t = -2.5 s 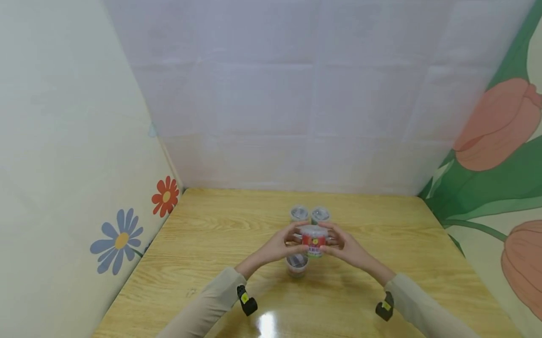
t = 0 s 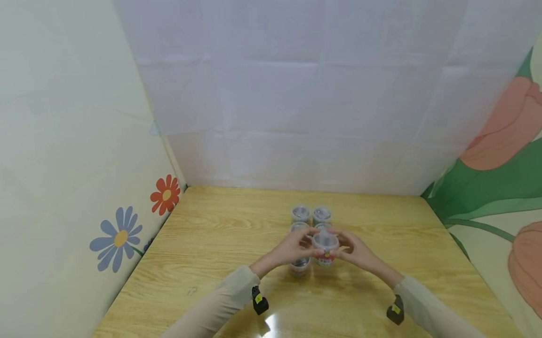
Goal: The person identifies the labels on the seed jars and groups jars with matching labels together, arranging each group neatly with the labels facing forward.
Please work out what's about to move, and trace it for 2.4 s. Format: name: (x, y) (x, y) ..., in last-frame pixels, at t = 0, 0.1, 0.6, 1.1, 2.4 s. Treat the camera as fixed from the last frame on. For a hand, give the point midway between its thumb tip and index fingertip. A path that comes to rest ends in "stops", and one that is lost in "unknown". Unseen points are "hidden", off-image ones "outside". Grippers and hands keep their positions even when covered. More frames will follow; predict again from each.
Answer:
clear seed jar with red label: (325, 248) (325, 249) (326, 255) (326, 260) (325, 265)
left hand: (313, 241) (313, 242) (316, 252) (318, 256) (315, 262)
right hand: (321, 241) (321, 243) (321, 251) (319, 256) (319, 260)

